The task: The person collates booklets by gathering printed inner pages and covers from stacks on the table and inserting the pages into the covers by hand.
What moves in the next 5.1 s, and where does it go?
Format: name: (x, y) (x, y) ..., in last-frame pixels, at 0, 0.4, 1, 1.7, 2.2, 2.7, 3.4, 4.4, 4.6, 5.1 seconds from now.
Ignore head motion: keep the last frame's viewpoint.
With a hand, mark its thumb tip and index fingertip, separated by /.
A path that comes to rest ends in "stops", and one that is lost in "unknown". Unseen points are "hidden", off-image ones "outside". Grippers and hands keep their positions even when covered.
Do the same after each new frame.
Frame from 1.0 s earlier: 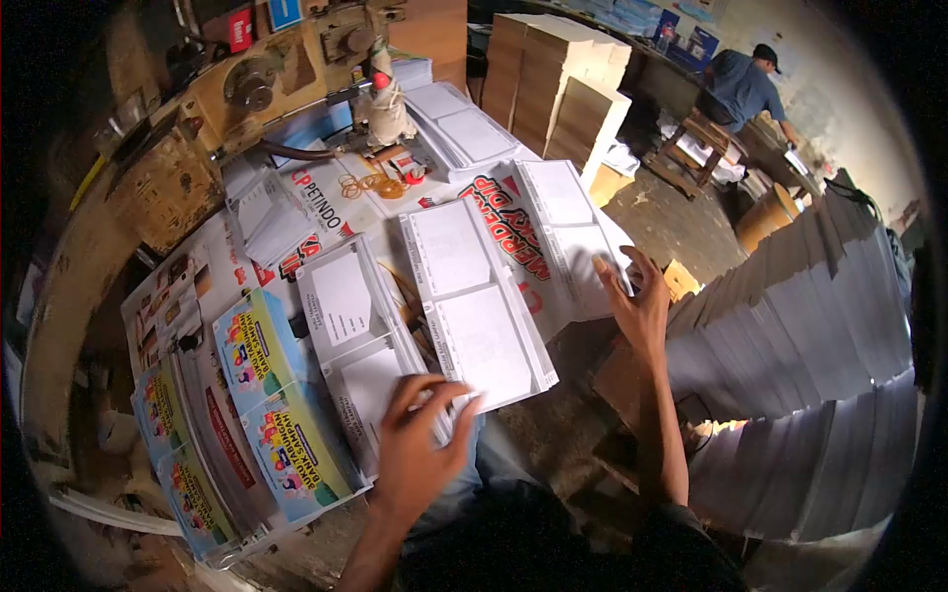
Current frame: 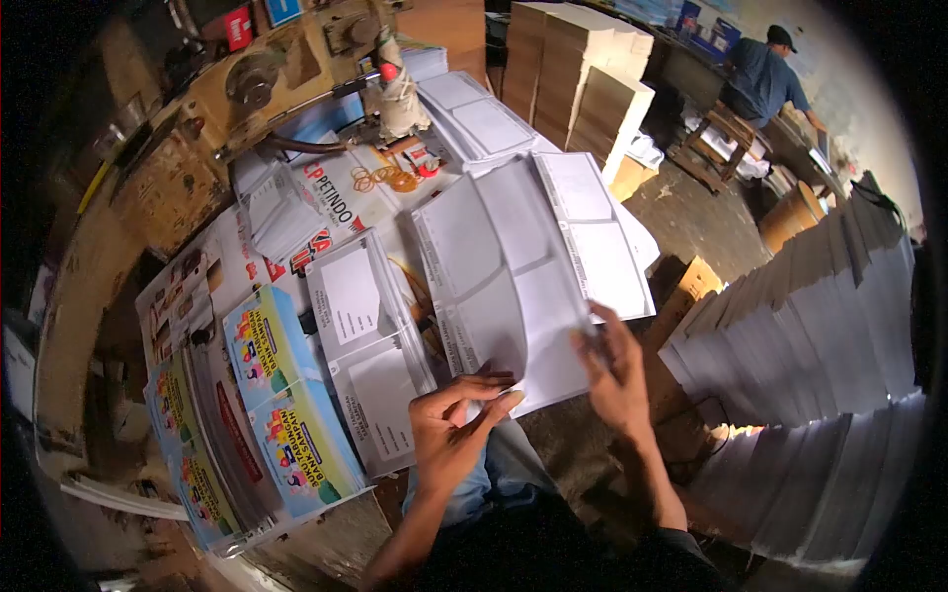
white printed inner sheet: (474, 281) (483, 305) hidden hidden hidden hidden hidden hidden hidden hidden
colorful booklet cover: (289, 391) (289, 391) (289, 391) (283, 391) (279, 395) (193, 443) stops
white printed inner sheet: (592, 229) (592, 229) (592, 229) (592, 229) (592, 229) (592, 229) (591, 231) (611, 268) (618, 264) hidden
left hand: (509, 398)/(504, 389) (435, 451)/(410, 428) (384, 464)/(374, 446) (307, 499)/(296, 494) (295, 503)/(287, 490) (181, 485)/(169, 470) (255, 437)/(223, 417) (534, 394)/(518, 380) (516, 384)/(505, 383) (486, 416)/(481, 381)
right hand: (576, 339)/(585, 307) (554, 331)/(558, 321) (445, 407)/(454, 357) (409, 415)/(427, 363) (304, 457)/(314, 412) (313, 512)/(293, 462) (615, 283)/(643, 260) (641, 314)/(653, 300) (650, 314)/(662, 293) (555, 364)/(565, 322)

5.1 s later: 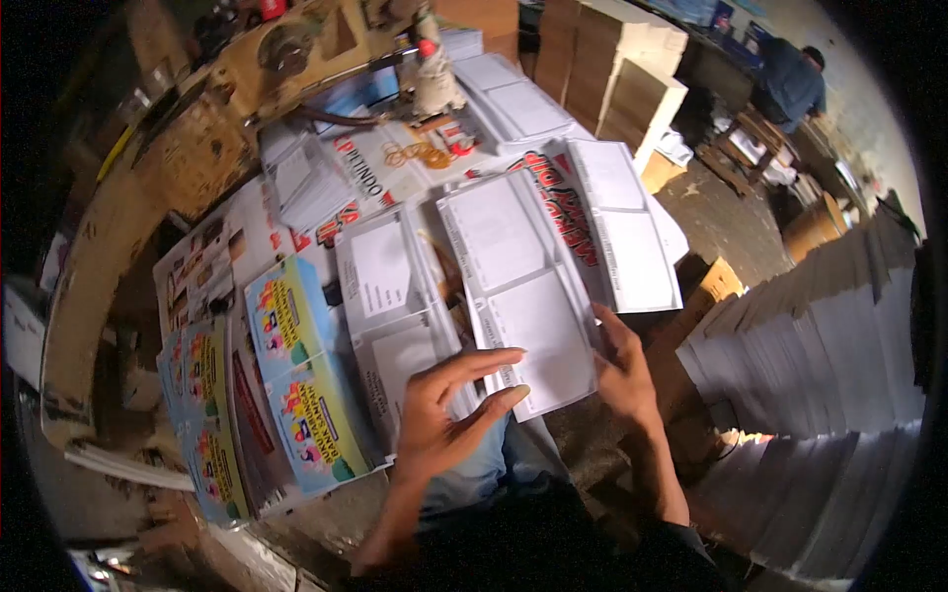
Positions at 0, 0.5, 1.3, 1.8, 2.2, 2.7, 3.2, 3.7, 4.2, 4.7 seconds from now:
grey and white title page: (394, 323) (391, 326) (399, 324) (414, 327) (350, 346) hidden hidden hidden hidden hidden
colorful booklet cover: (304, 367) (304, 367) (304, 367) (300, 371) (280, 367) (273, 392) (207, 419) (195, 417) (197, 431) (197, 431)
left hand: (515, 398)/(511, 362) (430, 427)/(422, 412) (407, 452)/(389, 430) (340, 475)/(319, 449) (300, 476)/(294, 476) (237, 437)/(225, 421) (207, 438)/(181, 415) (227, 403)/(168, 395) (306, 374)/(248, 341) (523, 349)/(515, 300)
right hand: (582, 350)/(595, 309) (575, 335)/(585, 307) (465, 389)/(476, 341) (448, 381)/(466, 342) (369, 417)/(377, 364) (325, 485)/(321, 425) (353, 496)/(337, 475) (393, 481)/(377, 465) (587, 310)/(594, 297) (596, 355)/(599, 350)

